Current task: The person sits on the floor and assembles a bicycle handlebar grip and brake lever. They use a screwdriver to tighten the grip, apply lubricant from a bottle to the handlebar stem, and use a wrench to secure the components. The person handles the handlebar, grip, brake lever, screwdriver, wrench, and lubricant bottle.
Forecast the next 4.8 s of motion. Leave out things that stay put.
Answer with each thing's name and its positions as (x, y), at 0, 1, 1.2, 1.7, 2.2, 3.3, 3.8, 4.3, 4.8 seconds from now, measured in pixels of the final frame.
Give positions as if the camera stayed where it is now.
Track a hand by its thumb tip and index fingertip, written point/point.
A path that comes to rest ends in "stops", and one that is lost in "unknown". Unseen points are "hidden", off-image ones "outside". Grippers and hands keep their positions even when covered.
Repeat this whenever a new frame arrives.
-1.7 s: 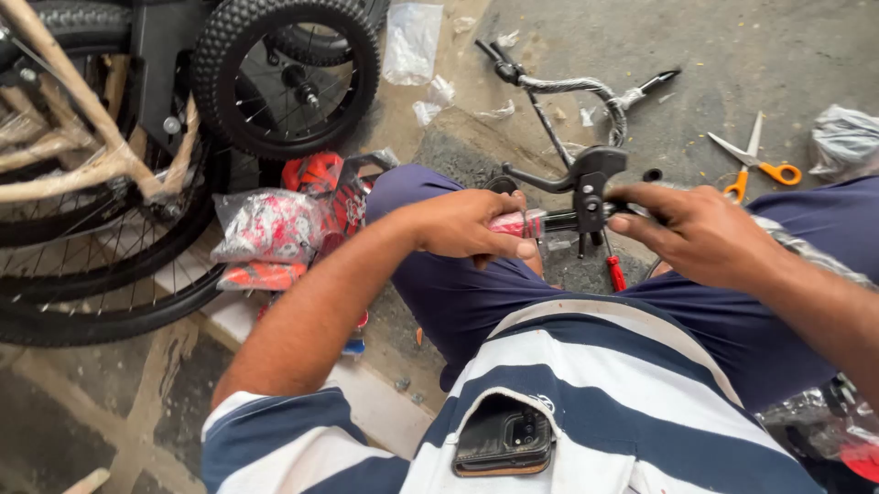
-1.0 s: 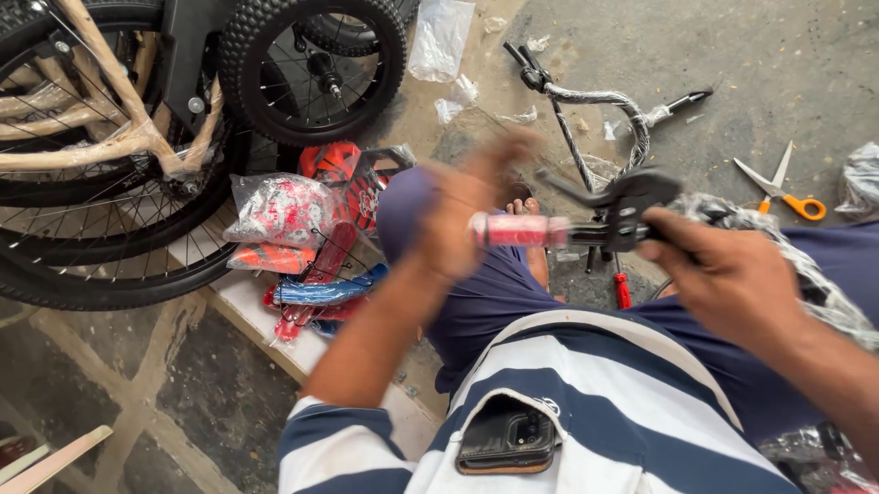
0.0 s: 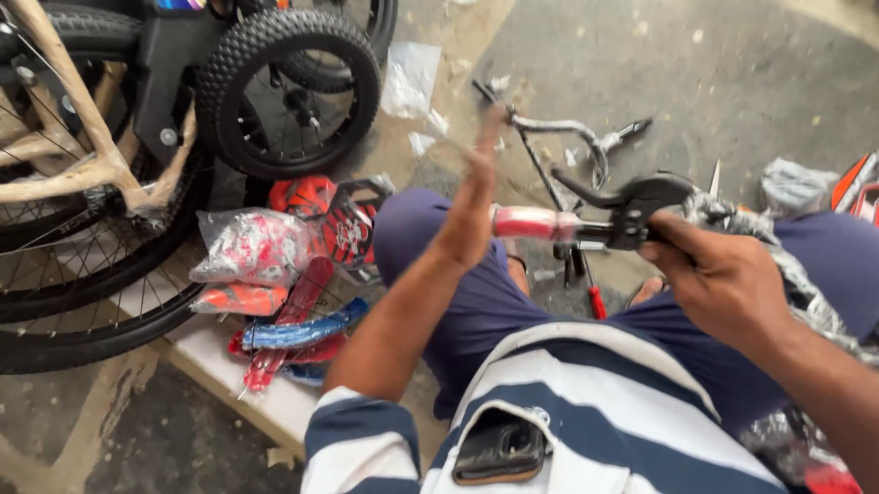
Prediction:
plastic-wrapped black handlebar with brake levers: (776, 261) (775, 248) (766, 282) (796, 243) (807, 238) (820, 261) (822, 273) (797, 328) (796, 285)
plastic-wrapped pink grip: (533, 224) (523, 264) (538, 265) (535, 284) (548, 260) (554, 266) (559, 268) (574, 257) (570, 247)
left hand: (461, 157)/(487, 109) (553, 301)/(559, 261) (548, 270)/(527, 254) (566, 319)/(555, 305) (579, 274)/(555, 250) (586, 286)/(583, 286) (591, 289)/(589, 275) (593, 252)/(554, 250) (570, 255)/(563, 242)
right hand: (654, 258)/(658, 227) (624, 278)/(627, 253) (628, 283)/(625, 251) (629, 302)/(617, 265) (643, 279)/(643, 257) (655, 299)/(662, 266) (656, 305)/(655, 266) (644, 287)/(642, 255) (638, 271)/(638, 244)

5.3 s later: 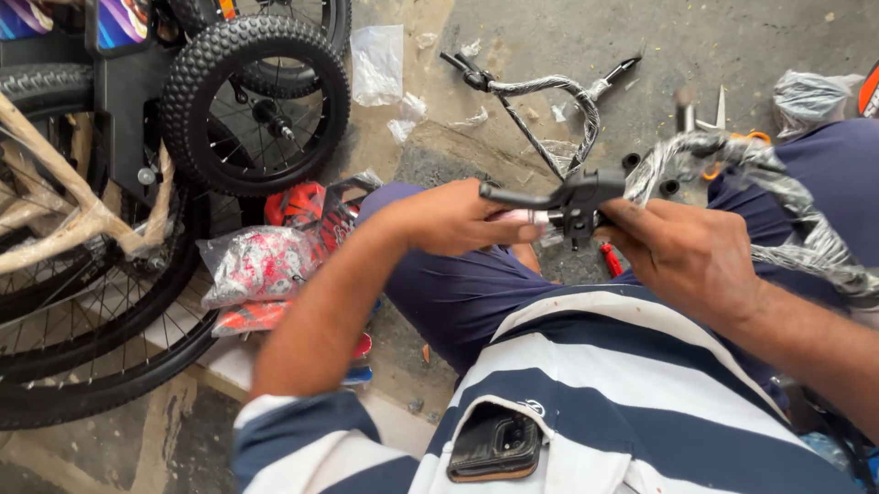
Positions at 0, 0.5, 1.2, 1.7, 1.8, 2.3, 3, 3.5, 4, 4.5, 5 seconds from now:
plastic-wrapped black handlebar with brake levers: (776, 192) (759, 250) (770, 192) (768, 212) (764, 212) (732, 217) (734, 225) (738, 222) (739, 224) (753, 241) (754, 239)
plastic-wrapped pink grip: (511, 218) (534, 224) (525, 254) (531, 241) (530, 231) (520, 233) (515, 229) (518, 227) (520, 241) (530, 248) (539, 257)
left hand: (533, 238)/(518, 240) (552, 252)/(533, 213) (542, 274)/(543, 260) (547, 264)/(538, 224) (508, 253)/(504, 213) (480, 241)/(496, 222) (494, 216)/(495, 203) (508, 246)/(498, 204) (526, 292)/(526, 211) (549, 269)/(557, 234) (547, 266)/(548, 266)
right hand: (607, 235)/(602, 202) (594, 240)/(603, 212) (600, 260)/(596, 226) (611, 244)/(611, 212) (630, 232)/(627, 198) (628, 226)/(626, 194) (623, 230)/(627, 196) (622, 227)/(629, 192) (615, 242)/(618, 209) (616, 255)/(614, 220) (619, 267)/(620, 228)

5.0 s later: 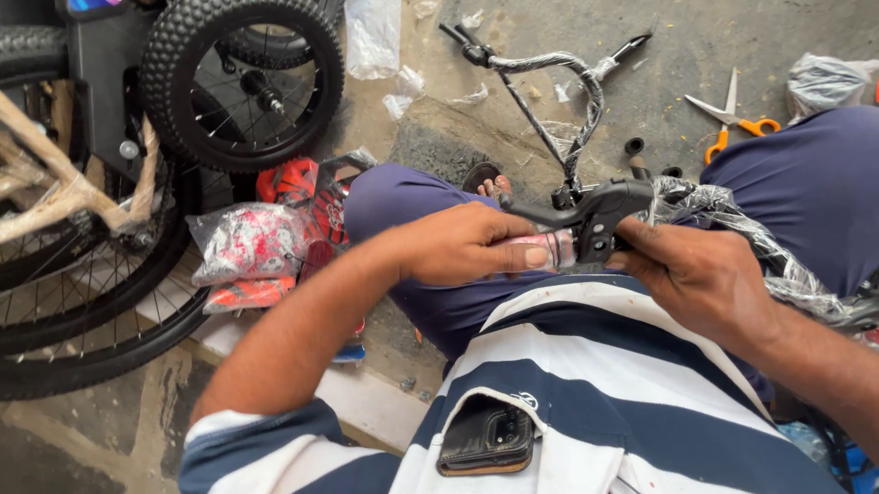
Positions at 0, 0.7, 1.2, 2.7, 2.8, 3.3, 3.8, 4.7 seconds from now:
plastic-wrapped black handlebar with brake levers: (755, 240) (730, 113) (560, 81) (537, 78) (536, 80) (537, 93) (523, 96) (518, 94)
plastic-wrapped pink grip: (533, 251) (532, 333) hidden hidden hidden hidden hidden hidden
plastic-wrapped pink grip: hidden outside (731, 56) (726, 71) (710, 63) (737, 74) (701, 63) (695, 69)
left hand: (541, 261)/(542, 260) (624, 254)/(665, 115) (634, 59)/(611, 42) (654, 57)/(645, 36) (655, 56)/(646, 36) (643, 43)/(638, 49) (649, 35)/(639, 41) (658, 76)/(615, 19)
right hand: (615, 263)/(618, 223) (615, 256)/(608, 190) (816, 147)/outside (708, 96)/(739, 78) (724, 73)/(744, 56) (693, 86)/(709, 84) (700, 83)/(731, 72) (674, 95)/(709, 76)

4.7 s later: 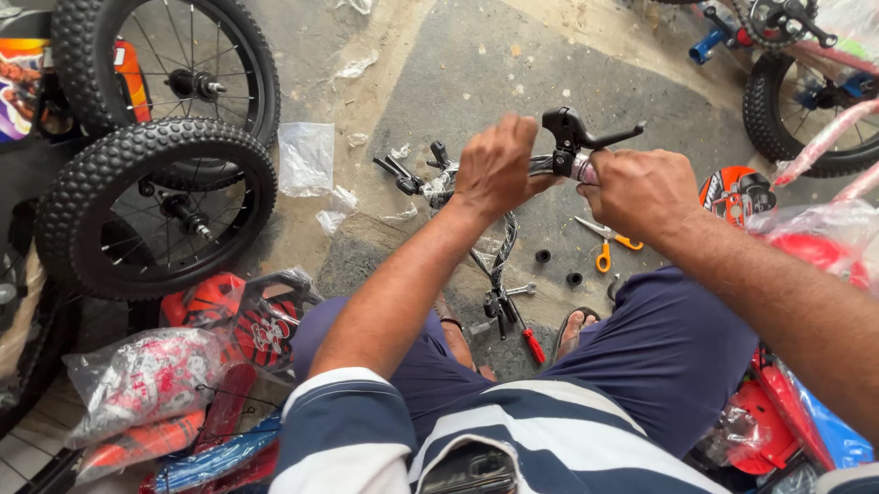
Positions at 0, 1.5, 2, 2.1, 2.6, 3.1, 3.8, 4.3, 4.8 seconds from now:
plastic-wrapped black handlebar with brake levers: (460, 189) (451, 178) (444, 184) (446, 187) (446, 183) (443, 183) (444, 183) (446, 184) (406, 113)
plastic-wrapped pink grip: (593, 170) (570, 151) (565, 166) (572, 172) (578, 173) (577, 175) (567, 176) (550, 174) (394, 101)
left hand: (564, 175)/(527, 135) (542, 144)/(572, 103) (537, 162)/(556, 116) (549, 160)/(556, 117) (528, 158)/(546, 111) (529, 160)/(551, 113) (541, 159)/(562, 120) (524, 158)/(506, 109) (447, 103)/(419, 109)
right hand: (583, 188)/(603, 175) (577, 164)/(589, 154) (552, 183)/(582, 172) (552, 180)/(581, 175) (586, 201)/(605, 159) (588, 200)/(608, 170) (555, 194)/(579, 178) (536, 192)/(557, 162) (534, 280)/(535, 273)

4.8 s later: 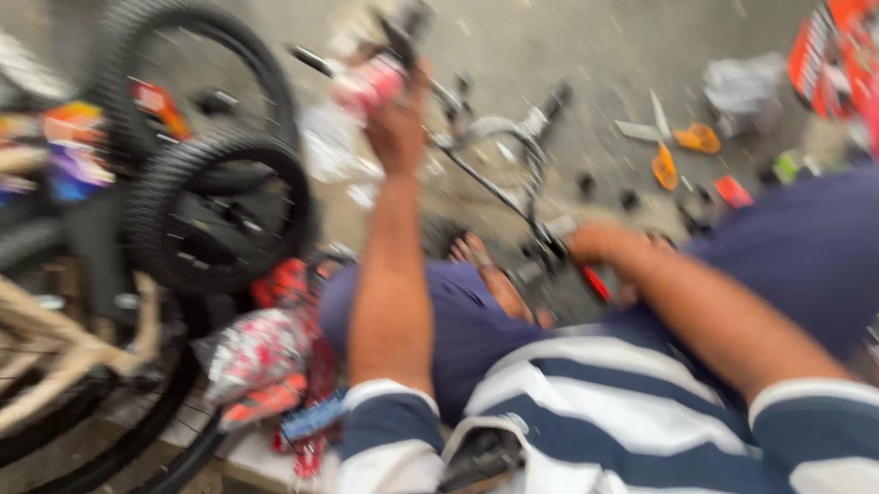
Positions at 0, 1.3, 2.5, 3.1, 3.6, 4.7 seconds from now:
plastic-wrapped black handlebar with brake levers: (385, 96) (390, 282) (349, 284) (340, 275) (339, 275) (364, 249)
plastic-wrapped pink grip: hidden (462, 331) hidden hidden hidden (429, 288)
plastic-wrapped pink grip: (368, 86) (328, 293) (353, 314) (341, 308) (341, 309) (252, 288)
red-handled screwdriver: (588, 274) (529, 274) (462, 304) (462, 300) (463, 303) (496, 246)
left hand: (422, 74)/(400, 85) (390, 261)/(352, 252) (394, 271)/(357, 266) (391, 271)/(354, 266) (387, 271)/(343, 265) (318, 239)/(305, 231)
right hand: (572, 239)/(575, 230) (553, 316)/(537, 281) (488, 320)/(457, 305) (477, 306)/(465, 284) (477, 309)/(467, 288) (520, 269)/(519, 233)

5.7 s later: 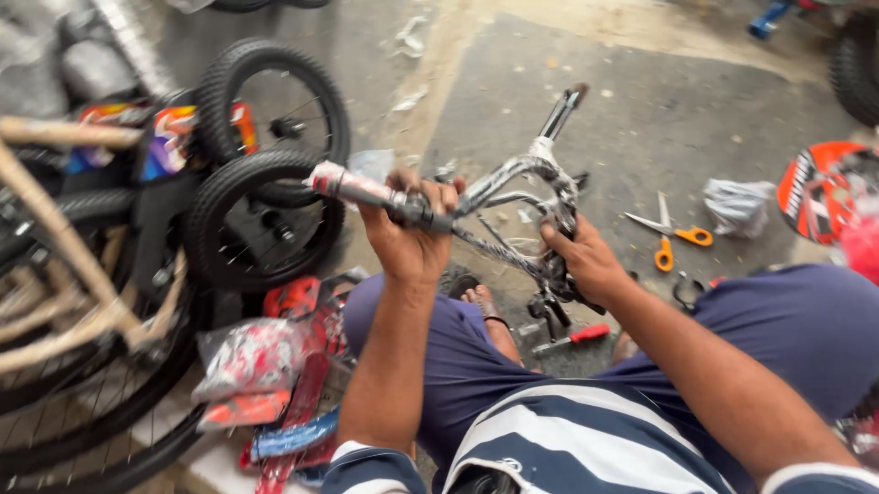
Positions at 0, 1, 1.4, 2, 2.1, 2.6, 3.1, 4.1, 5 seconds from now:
plastic-wrapped black handlebar with brake levers: (522, 185) (714, 182) (716, 173) (582, 185) (570, 185) (538, 146) (543, 142) (530, 190) (529, 198)
plastic-wrapped pink grip: hidden (654, 274) (636, 283) (596, 305) (586, 310) hidden hidden hidden hidden
plastic-wrapped pink grip: (350, 187) (652, 81) (619, 66) (443, 36) (429, 68) (460, 6) outside hidden hidden
lubricant bottle with green cap and label: hidden (793, 275) (793, 275) (793, 275) (793, 275) (793, 275) (779, 264) (764, 333) (670, 327)
left hand: (354, 184)/(410, 192) (519, 228)/(515, 224) (562, 253)/(555, 240) (633, 218)/(611, 185) (624, 211)/(619, 184) (583, 190)/(594, 129) (586, 168)/(592, 133) (562, 216)/(560, 183) (562, 227)/(570, 188)
right hand: (544, 223)/(544, 223) (703, 194)/(717, 213) (698, 173)/(711, 177) (571, 236)/(587, 226) (564, 248)/(589, 227) (874, 324)/outside (746, 269)/(797, 265) (758, 373)/(799, 317) (662, 349)/(695, 311)

